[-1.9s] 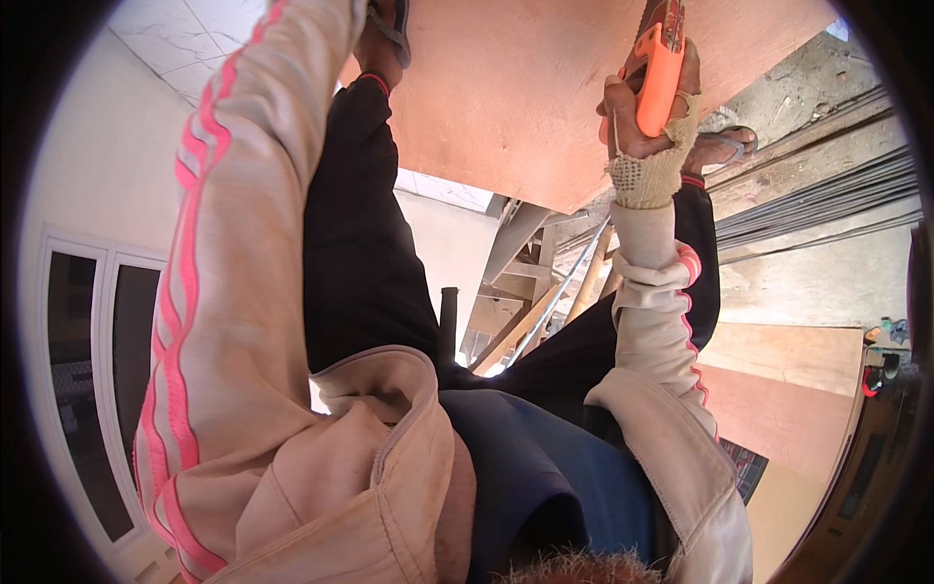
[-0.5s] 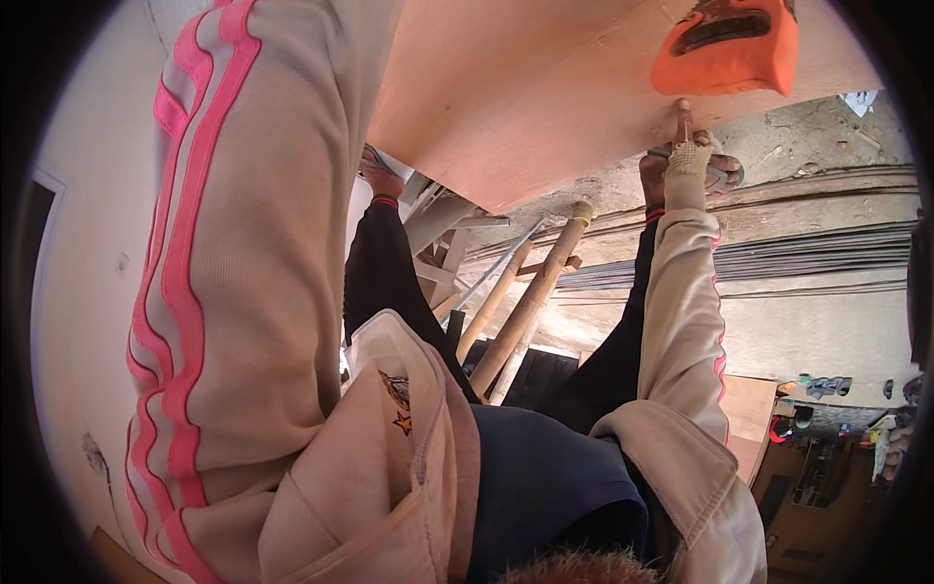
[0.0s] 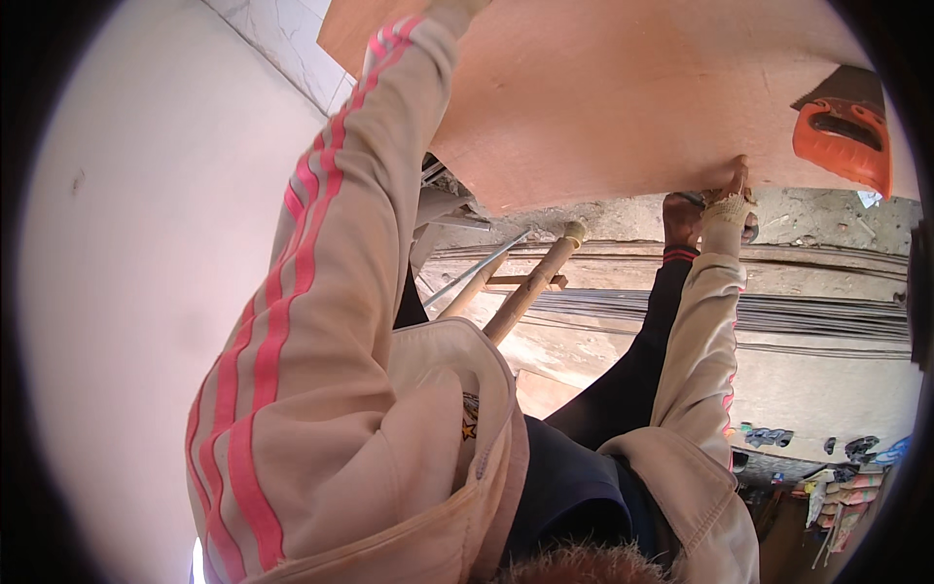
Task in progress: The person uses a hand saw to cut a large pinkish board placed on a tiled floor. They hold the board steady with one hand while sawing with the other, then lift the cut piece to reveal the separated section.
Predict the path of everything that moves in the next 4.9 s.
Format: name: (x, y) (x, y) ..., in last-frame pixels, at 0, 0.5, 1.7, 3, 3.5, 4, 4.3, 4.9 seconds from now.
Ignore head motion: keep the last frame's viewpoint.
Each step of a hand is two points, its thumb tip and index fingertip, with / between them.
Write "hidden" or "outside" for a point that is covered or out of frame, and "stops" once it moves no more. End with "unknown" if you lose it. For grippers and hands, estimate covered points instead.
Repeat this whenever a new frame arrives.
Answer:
large pinkish plywood board: (606, 80) (631, 39) (741, 7) hidden hidden hidden hidden hidden
left hand: outside (401, 87)/(390, 102) outside unknown
right hand: (741, 164)/(726, 165) (750, 162)/(733, 163) (885, 148)/(887, 169) unknown

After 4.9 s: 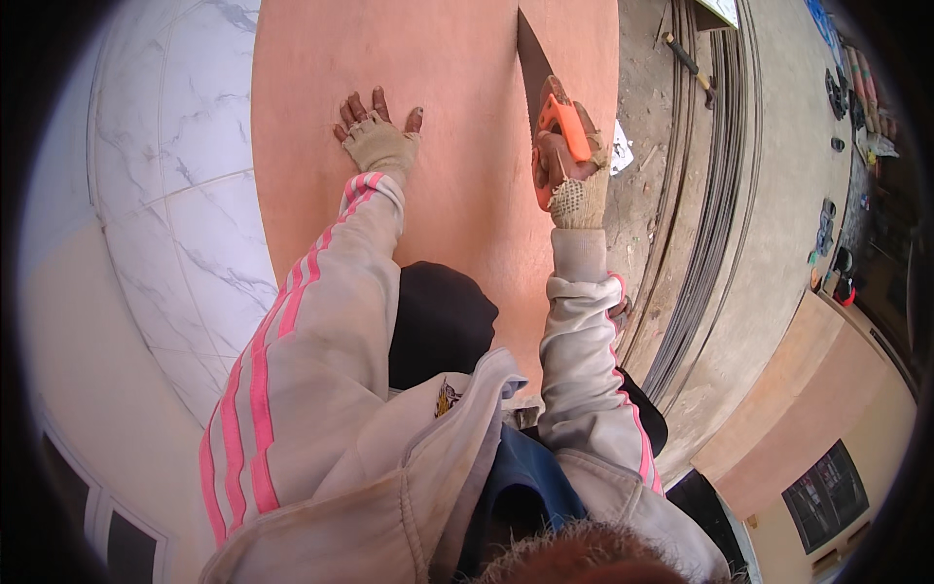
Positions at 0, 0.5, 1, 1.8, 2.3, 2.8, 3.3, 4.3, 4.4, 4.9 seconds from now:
hand saw with orange handle: (549, 91) (550, 101) (539, 119) (544, 107) (543, 109) (542, 118) (540, 133) (550, 193) (559, 225) (550, 203)
right hand: (542, 151)/(544, 137) (547, 148)/(549, 140) (530, 190)/(534, 162) (537, 158)/(543, 135) (537, 178)/(540, 157) (537, 182)/(543, 151) (540, 199)/(543, 170) (544, 259)/(555, 208) (552, 298)/(572, 242) (552, 280)/(576, 229)

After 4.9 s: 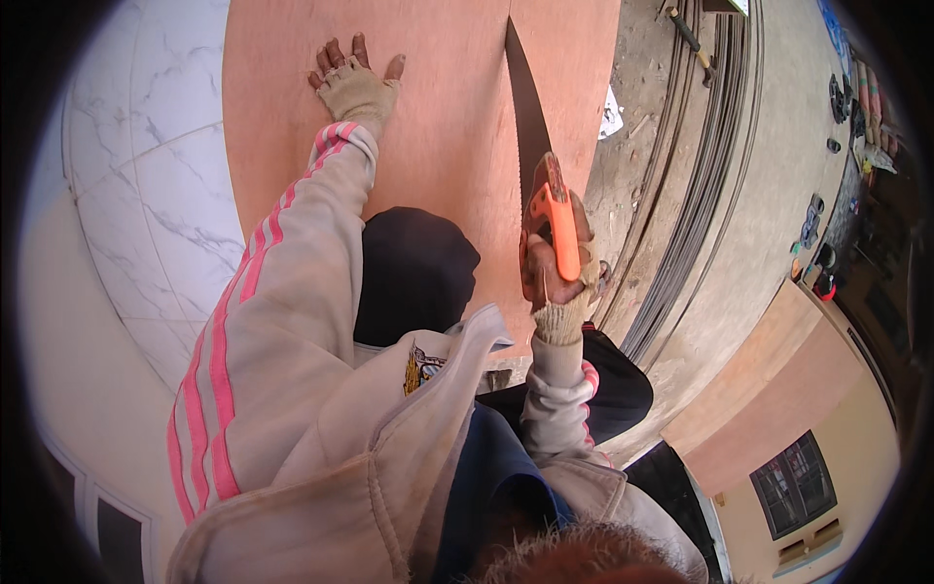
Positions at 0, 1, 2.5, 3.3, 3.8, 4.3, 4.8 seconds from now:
hand saw with orange handle: (543, 161) (541, 108) (534, 121) (536, 186) (530, 173) (530, 159) (524, 148)
right hand: (539, 241)/(568, 189) (534, 177)/(541, 149) (520, 188)/(533, 154) (531, 262)/(547, 217) (522, 238)/(539, 196) (525, 226)/(534, 189) (516, 211)/(527, 172)

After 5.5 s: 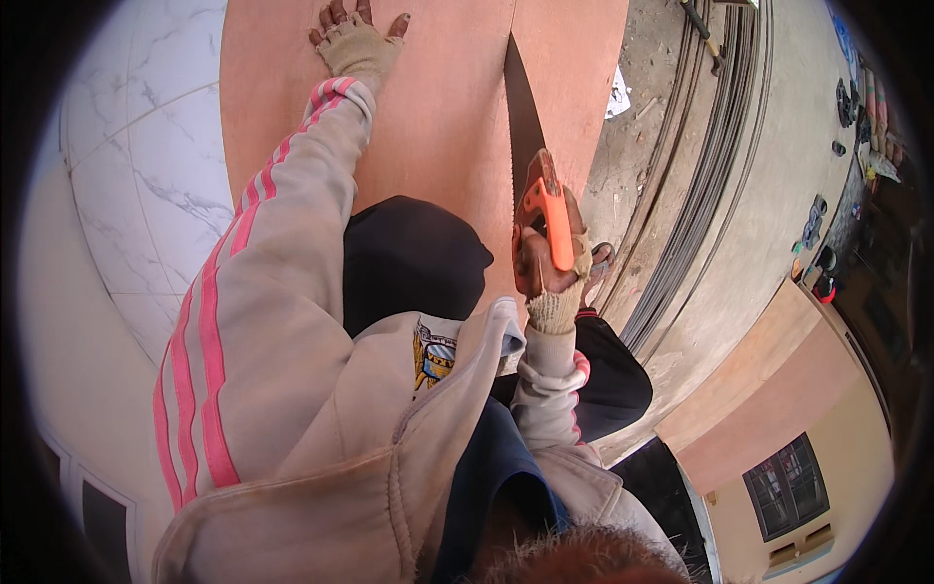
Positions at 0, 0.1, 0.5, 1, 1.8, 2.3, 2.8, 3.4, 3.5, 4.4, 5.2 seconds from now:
hand saw with orange handle: (537, 158) (535, 189) (533, 179) (527, 197) (533, 133) (520, 139) (522, 151) (521, 233) (523, 221) (520, 243) (517, 166)
right hand: (531, 226)/(548, 185) (528, 267)/(555, 217) (522, 255)/(545, 210) (517, 263)/(544, 216) (519, 193)/(535, 160) (508, 214)/(526, 174) (508, 229)/(522, 189) (511, 301)/(540, 261) (513, 294)/(541, 254) (507, 316)/(533, 274) (502, 243)/(514, 204)

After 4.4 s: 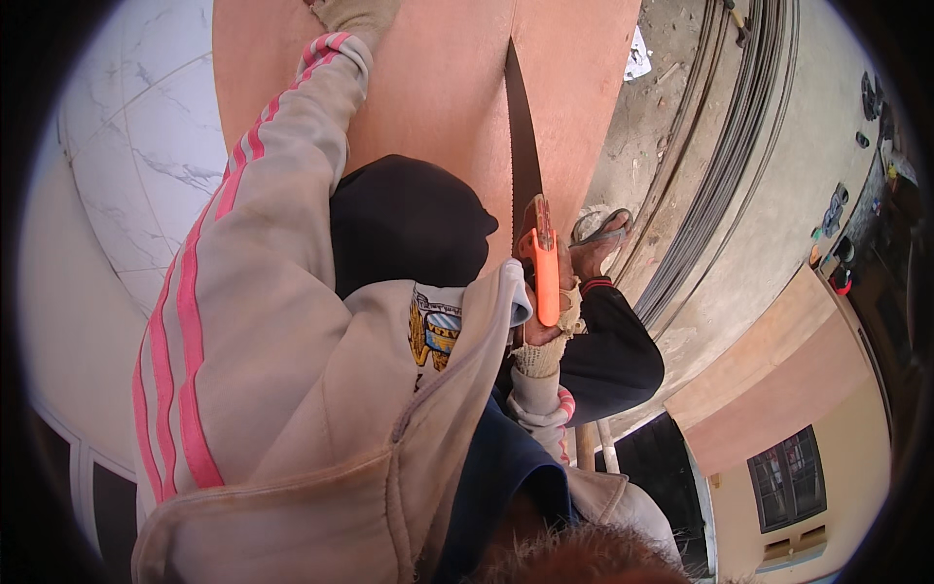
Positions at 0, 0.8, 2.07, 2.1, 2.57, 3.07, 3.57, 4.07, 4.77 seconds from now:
hand saw with orange handle: (536, 200) (534, 120) (527, 205) (526, 181) (537, 222) (542, 171) (544, 235) (557, 244) (555, 147)
left hand: outside outside outside outside outside (555, 19)/outside unknown
right hand: (520, 277)/(548, 234) (516, 200)/(530, 159) (514, 276)/(543, 232) (514, 265)/(543, 220) (518, 283)/(543, 246) (520, 229)/(546, 200) (522, 292)/(547, 259) (538, 301)/(556, 268) (532, 239)/(548, 213)

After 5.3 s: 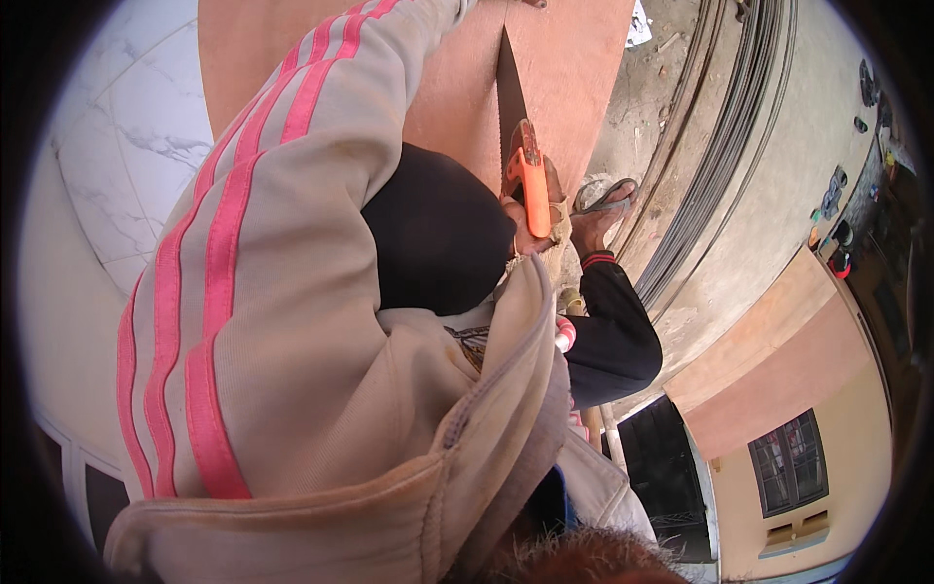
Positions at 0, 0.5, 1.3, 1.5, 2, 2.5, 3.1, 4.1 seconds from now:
hand saw with orange handle: (522, 131) (517, 132) (519, 209) (508, 165) (501, 188) (491, 160) (479, 152) (476, 146)
right hand: (502, 232)/(523, 201) (501, 224)/(526, 186) (493, 277)/(517, 236) (491, 232)/(514, 192) (486, 233)/(507, 195) (476, 226)/(489, 201) (456, 201)/(470, 198) (460, 201)/(485, 168)

